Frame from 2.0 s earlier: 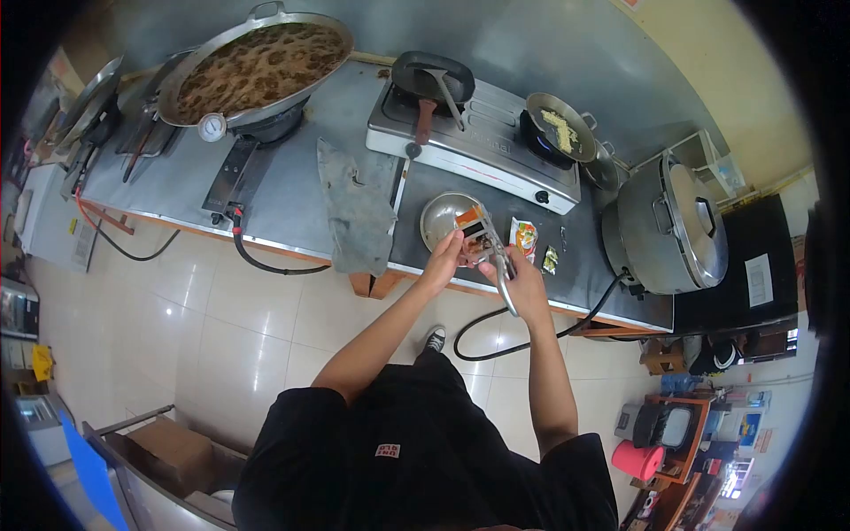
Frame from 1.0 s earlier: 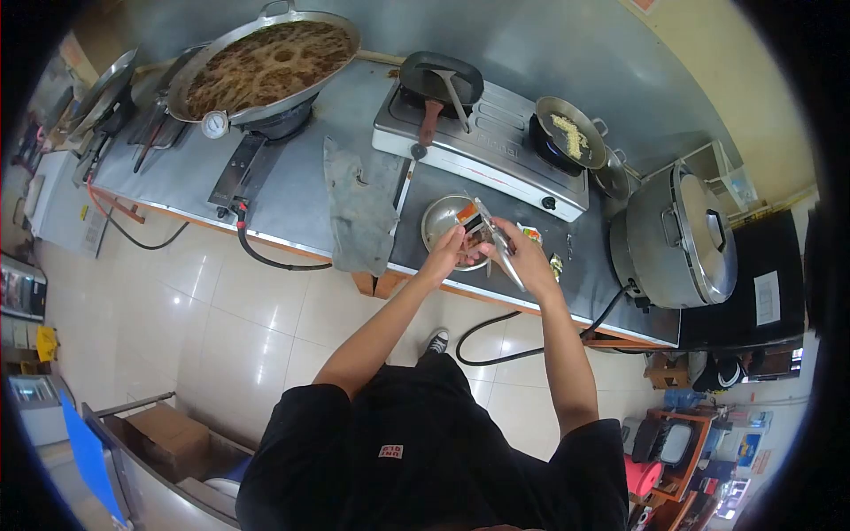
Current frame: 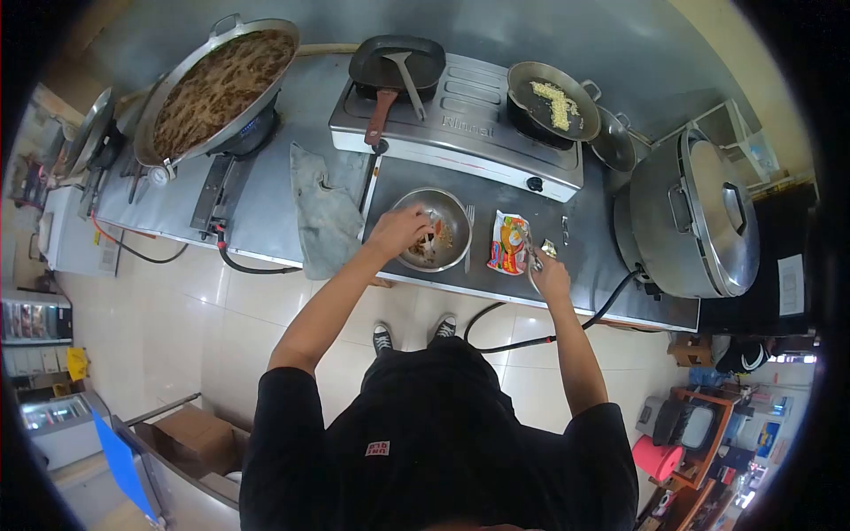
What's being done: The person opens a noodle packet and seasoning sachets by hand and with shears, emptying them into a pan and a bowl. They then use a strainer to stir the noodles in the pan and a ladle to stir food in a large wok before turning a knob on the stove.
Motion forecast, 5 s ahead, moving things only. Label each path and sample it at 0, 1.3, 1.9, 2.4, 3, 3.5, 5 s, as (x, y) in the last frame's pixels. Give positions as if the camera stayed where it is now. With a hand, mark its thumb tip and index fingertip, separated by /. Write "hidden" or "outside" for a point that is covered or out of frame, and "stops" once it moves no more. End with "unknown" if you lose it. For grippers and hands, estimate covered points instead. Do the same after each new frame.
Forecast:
metal kitchen shears: (533, 256) hidden (551, 283) stops
orange and dark sauce sachet: (428, 235) (441, 236) (457, 230) (447, 210) (444, 188) (442, 181) (444, 213)
left hand: (431, 230)/(428, 227) (440, 233)/(436, 230) (440, 60)/(442, 51) (373, 20)/(373, 23) (362, 53)/(375, 57) (354, 66)/(368, 62) (409, 21)/(409, 21)
right hand: (524, 267)/(536, 250) (534, 264)/(533, 251) (460, 226)/(463, 226) (448, 214)/(447, 211) (446, 192)/(445, 191) (446, 183)/(441, 183) (449, 212)/(448, 212)

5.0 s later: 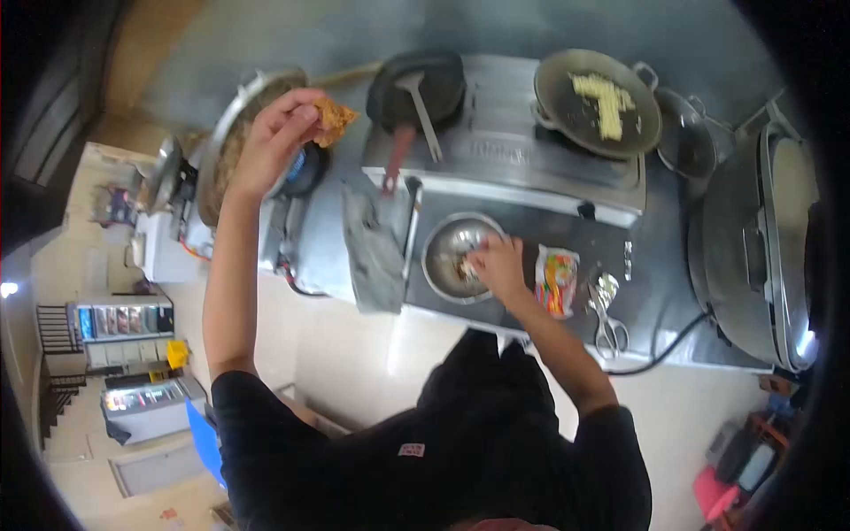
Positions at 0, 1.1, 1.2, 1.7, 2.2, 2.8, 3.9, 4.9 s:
orange and dark sauce sachet: (469, 263) (469, 253) (462, 256) (453, 257) (447, 260) (457, 252) (466, 261) (456, 264)
left hand: (316, 116)/(328, 106) (492, 304)/(489, 285) (449, 280)/(441, 261) (446, 253)/(443, 253) (444, 259)/(448, 251) (453, 253)/(454, 245) (460, 267)/(465, 272) (461, 263)/(472, 266)
right hand: (474, 262)/(473, 261) (467, 250)/(466, 245) (469, 251)/(469, 251) (461, 260)/(462, 255) (454, 263)/(451, 255) (465, 253)/(467, 246) (482, 262)/(485, 260) (456, 265)/(458, 275)

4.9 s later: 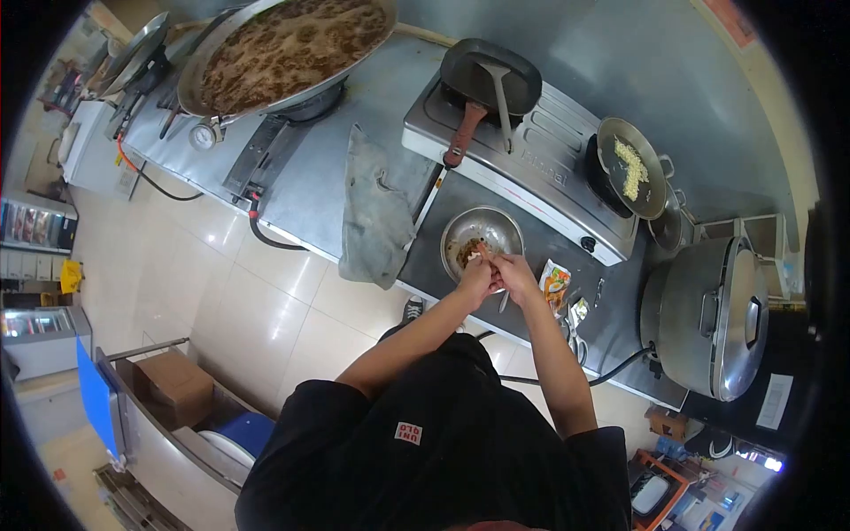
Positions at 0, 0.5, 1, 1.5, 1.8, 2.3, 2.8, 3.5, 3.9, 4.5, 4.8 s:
orange and dark sauce sachet: (486, 254) (484, 252) (483, 248) (488, 248) (487, 248) (478, 254) (469, 243) (570, 272) (557, 285) (560, 322) (577, 302)
colorful noodle packet: (554, 284) (554, 284) (554, 284) (554, 284) (554, 284) (554, 284) (554, 284) (557, 292) (551, 307) (556, 310) (559, 311)
left hand: (490, 254)/(501, 261) (491, 267)/(499, 264) (490, 254)/(499, 257) (490, 247)/(504, 253) (494, 254)/(504, 259) (493, 254)/(498, 250) (492, 283)/(492, 280) (548, 301)/(539, 275) (544, 293)/(543, 280) (546, 295)/(547, 287) (549, 297)/(553, 291)
right hand: (490, 255)/(486, 265) (489, 253)/(486, 263) (489, 246)/(488, 252) (497, 249)/(495, 249) (491, 250)/(483, 254) (478, 244)/(474, 250) (473, 249)/(473, 249) (576, 270)/(574, 264) (560, 288)/(555, 284) (558, 324)/(565, 317) (587, 305)/(587, 299)

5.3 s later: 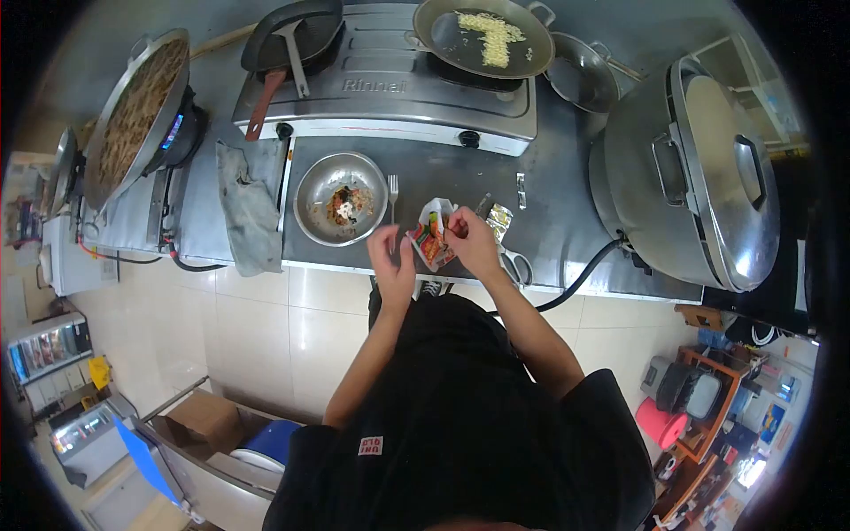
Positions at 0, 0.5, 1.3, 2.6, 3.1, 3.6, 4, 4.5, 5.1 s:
colorful noodle packet: (433, 235) (435, 258) (430, 250) (430, 260) (421, 265) (383, 309) (318, 446) (400, 523) outside
silver foil seasoning sachet: (498, 220) (498, 220) (437, 264) hidden hidden hidden hidden hidden hidden
left hand: (405, 238)/(396, 230) (430, 263)/(427, 264) (422, 251)/(417, 271) (420, 262)/(417, 276) (408, 267)/(408, 284) (382, 310)/(390, 324) (330, 432)/(335, 426) (404, 526)/(404, 519) outside
right hand: (448, 231)/(454, 227) (448, 271)/(454, 260) (457, 261)/(458, 250) (475, 258)/(473, 252) (521, 203)/(521, 193) (406, 306)/(404, 298) (328, 446)/(317, 445) (364, 509)/(362, 507) (390, 513)/(383, 511)

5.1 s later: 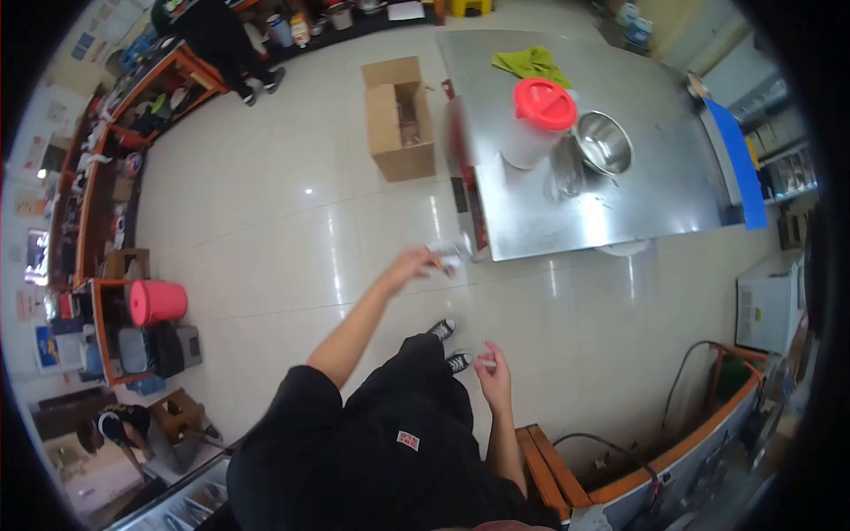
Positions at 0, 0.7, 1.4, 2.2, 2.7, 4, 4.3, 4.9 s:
colorful noodle packet: (450, 255) (453, 191) hidden hidden (432, 211) stops
open cardboard box: (400, 122) (400, 122) (397, 122) (395, 120) (384, 132) (411, 173) (414, 185) (415, 185)
left hand: (432, 254)/(437, 260) (355, 184)/(356, 184) (396, 139)/(401, 136) (400, 131)/(404, 124) (356, 147)/(344, 135) (397, 149)/(397, 135) (401, 163)/(406, 158) (359, 192)/(362, 194)
right hand: (478, 362)/(487, 346) (429, 168)/(428, 165) (409, 150)/(406, 156) (404, 160)/(400, 167) (395, 181)/(388, 185) (439, 235)/(438, 243) (444, 235)/(443, 244) (387, 206)/(392, 201)

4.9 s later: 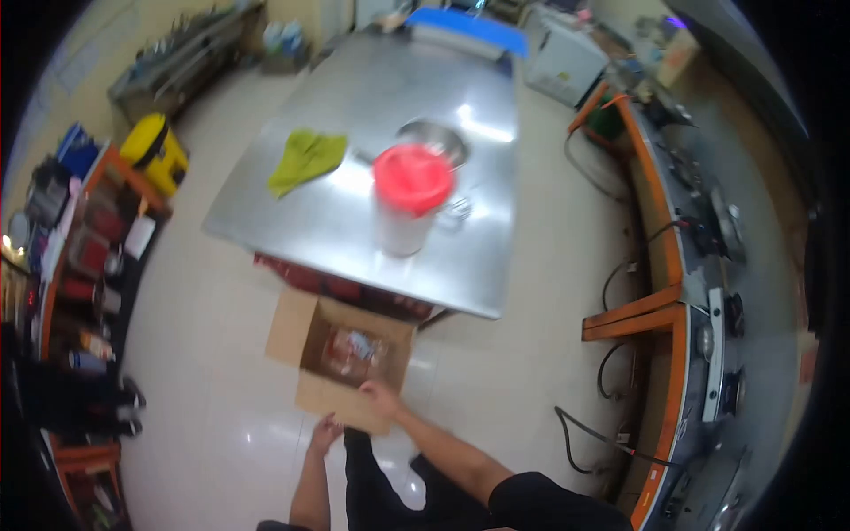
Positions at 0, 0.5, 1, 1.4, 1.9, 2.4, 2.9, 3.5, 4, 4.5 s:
left hand: (335, 417)/(337, 415) (605, 394)/(608, 392) (597, 308)/(594, 305) (574, 181)/(574, 184) (560, 88)/(557, 93) (561, 24)/(563, 26) (521, 13)/(522, 13) outside (490, 9)/(490, 11) outside/(491, 1)
right hand: (367, 397)/(363, 390) (592, 395)/(575, 395) (579, 293)/(570, 290) (615, 294)/(612, 299) (574, 114)/(569, 111) (590, 133)/(589, 137) (547, 62)/(546, 64) (545, 55)/(545, 56) (518, 19)/(516, 20) (520, 11)/(519, 11)

